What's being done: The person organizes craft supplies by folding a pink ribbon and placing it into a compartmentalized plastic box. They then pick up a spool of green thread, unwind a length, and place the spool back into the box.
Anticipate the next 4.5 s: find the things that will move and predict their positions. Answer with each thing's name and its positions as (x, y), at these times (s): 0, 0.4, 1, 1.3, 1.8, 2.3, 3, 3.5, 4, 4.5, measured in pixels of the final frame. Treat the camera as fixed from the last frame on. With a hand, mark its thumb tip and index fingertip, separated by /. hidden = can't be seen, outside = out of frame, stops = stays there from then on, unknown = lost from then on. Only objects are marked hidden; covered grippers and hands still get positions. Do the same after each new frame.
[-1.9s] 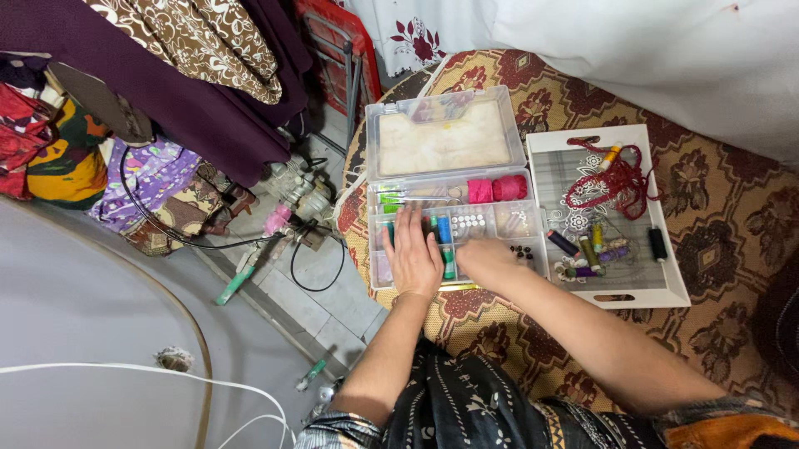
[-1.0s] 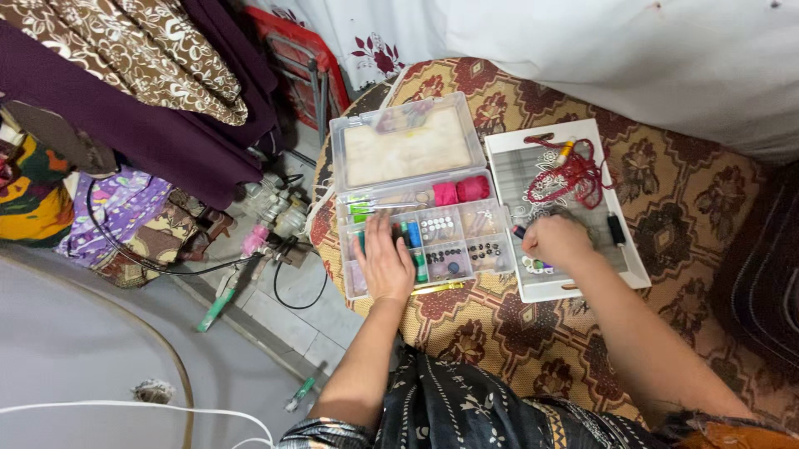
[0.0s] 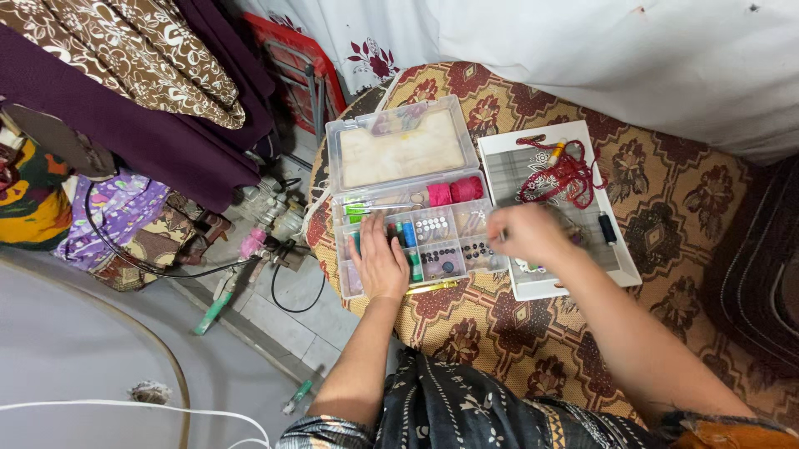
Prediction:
olive green thread spool: (548, 243) (548, 243) (548, 243) (548, 243) (548, 243) (548, 243) (548, 243) (557, 244) (575, 232) (599, 233)
purple thread spool: (545, 262) (545, 262) (545, 262) (545, 262) (545, 262) (545, 262) (565, 253) (570, 261) stops
left hand: (394, 239)/(380, 213) (395, 241)/(381, 214) (395, 239)/(381, 213) (395, 238)/(381, 213) (395, 239)/(381, 213) (396, 238)/(382, 213) (393, 240)/(378, 214) (394, 240)/(378, 214) (389, 238)/(376, 213) (515, 241)/(526, 226)
right hand: (494, 248)/(493, 240) (453, 266)/(448, 271) (531, 234)/(523, 231) (531, 256)/(528, 254) (491, 235)/(492, 228) (450, 261)/(448, 255) (565, 270)/(560, 258) (568, 256)/(561, 238) (574, 244)/(571, 229) (598, 236)/(587, 230)

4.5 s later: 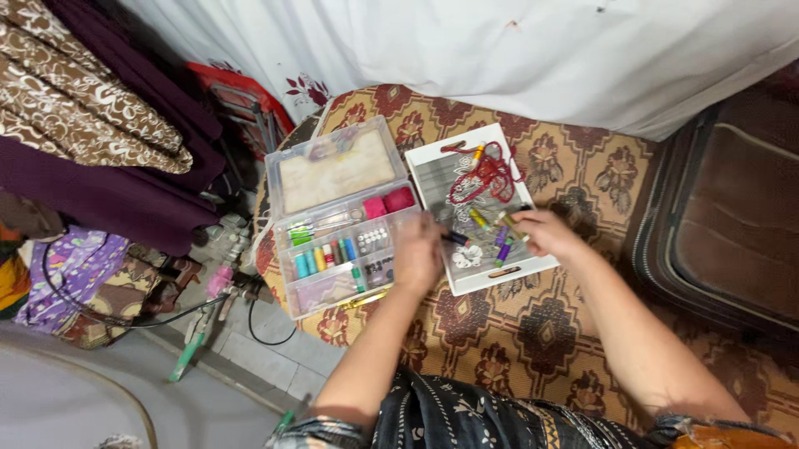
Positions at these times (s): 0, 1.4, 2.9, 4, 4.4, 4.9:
olive green thread spool: (513, 226) (445, 239) (452, 231) hidden hidden hidden
left hand: (439, 244)/(445, 228) (361, 260)/(365, 237) (443, 223)/(443, 221) (336, 264)/(336, 252) (374, 252)/(377, 261) (357, 226)/(362, 253)
right hand: (515, 228)/(507, 224) (440, 256)/(446, 254) (459, 256)/(440, 205) (399, 272)/(400, 276) (451, 236)/(452, 240) (476, 219)/(469, 219)

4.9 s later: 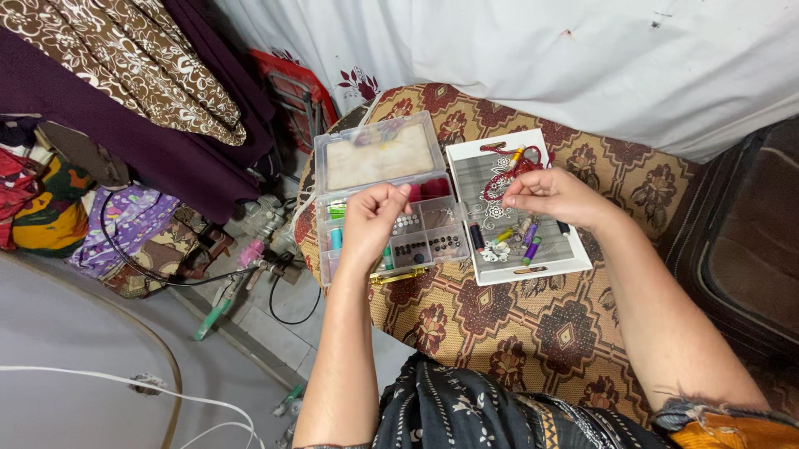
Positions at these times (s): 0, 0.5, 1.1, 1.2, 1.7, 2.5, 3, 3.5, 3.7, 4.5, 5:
left hand: (406, 187)/(406, 213) (353, 167)/(371, 187) (346, 162)/(368, 192) (346, 161)/(366, 190) (307, 230)/(354, 254) (454, 159)/(467, 171) (485, 161)/(460, 126) (475, 213)/(477, 216) (414, 225)/(412, 217) (381, 263)/(386, 261) (374, 237)/(377, 233)
right hand: (512, 202)/(505, 203) (527, 172)/(519, 176) (526, 160)/(516, 164) (523, 163)/(513, 168) (532, 157)/(521, 167) (532, 163)/(524, 170) (512, 174)/(504, 181) (492, 214)/(503, 221) (471, 259)/(455, 241) (403, 247)/(398, 242) (377, 256)/(373, 239)

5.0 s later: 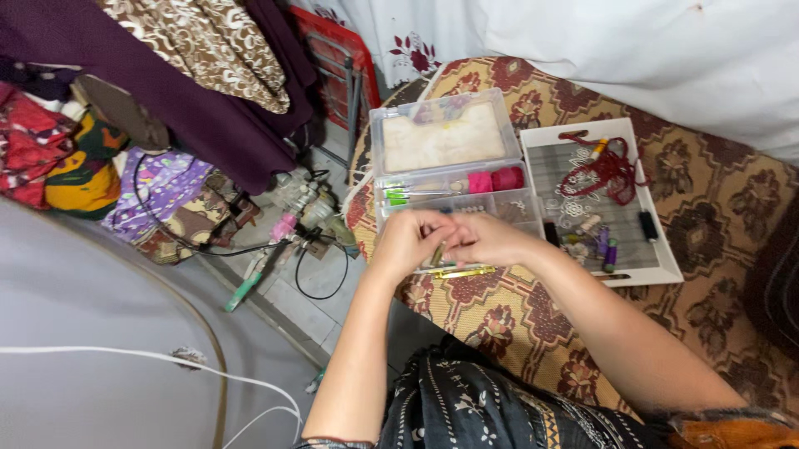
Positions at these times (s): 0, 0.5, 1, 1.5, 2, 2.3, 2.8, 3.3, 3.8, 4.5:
olive green thread spool: (436, 254) (443, 251) (424, 233) (528, 214) (640, 225) (687, 257) (628, 227) (665, 201) (628, 185) (646, 201)
left hand: (447, 232)/(450, 227) (437, 258)/(427, 253) (432, 243)/(415, 238) (518, 231)/(515, 201) (596, 247)/(626, 228) (623, 277)/(643, 262) (570, 251)/(580, 227) (613, 245)/(605, 199) (585, 227)/(572, 182) (635, 230)/(634, 180)
right hand: (446, 252)/(440, 231) (483, 243)/(477, 253) (546, 245)/(523, 223) (568, 253)/(537, 195) (654, 249)/(615, 262) (777, 207)/(736, 221) (769, 272)/(718, 190) (733, 221)/(678, 231) (665, 250)/(627, 233) (656, 239)/(676, 191)

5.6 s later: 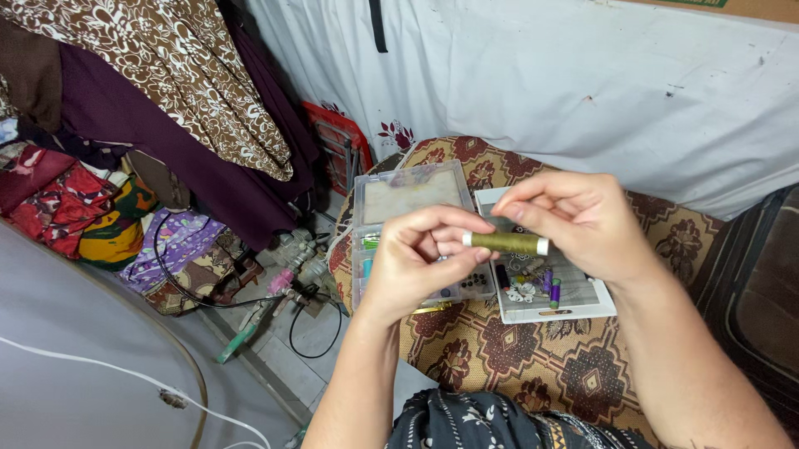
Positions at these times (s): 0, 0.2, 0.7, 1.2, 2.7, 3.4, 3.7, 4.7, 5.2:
olive green thread spool: (506, 243) (488, 216) (466, 207) (486, 236) (516, 193) (548, 226) (530, 196) (479, 175) (510, 225)
left hand: (479, 255)/(484, 227) (468, 235)/(463, 210) (453, 219)/(454, 201) (458, 253)/(458, 223) (498, 211)/(491, 190) (522, 247)/(521, 219) (512, 214)/(513, 190) (461, 198)/(459, 178) (480, 243)/(476, 218)
right hand: (514, 211)/(502, 202) (499, 219)/(486, 210) (491, 220)/(484, 209) (496, 217)/(486, 207) (515, 226)/(509, 209) (527, 226)/(522, 217) (532, 236)/(524, 219) (494, 219)/(488, 208) (512, 206)/(501, 191)

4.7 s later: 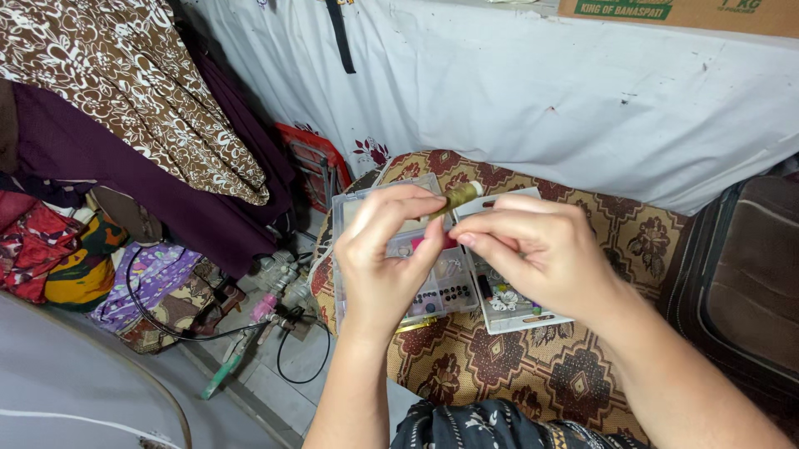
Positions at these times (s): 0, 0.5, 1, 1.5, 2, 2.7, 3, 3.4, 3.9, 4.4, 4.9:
olive green thread spool: (454, 198) (487, 245) (446, 210) (439, 205) (393, 184) (436, 196) (442, 195) (495, 248) (460, 200) (502, 261) (454, 204)
left hand: (439, 221)/(436, 202) (461, 264)/(454, 241) (427, 232)/(410, 216) (426, 228)/(408, 203) (384, 213)/(363, 199) (429, 221)/(410, 194) (431, 217)/(419, 194) (463, 257)/(459, 227) (445, 218)/(435, 202) (471, 273)/(469, 246) (439, 222)/(431, 203)
right hand: (473, 238)/(466, 228) (489, 224)/(477, 211) (474, 232)/(468, 235) (495, 226)/(468, 197) (476, 275)/(446, 226) (479, 231)/(450, 231) (463, 237)/(456, 222) (496, 194)/(487, 178) (480, 228)/(471, 217) (500, 224)/(486, 213) (480, 230)/(471, 218)

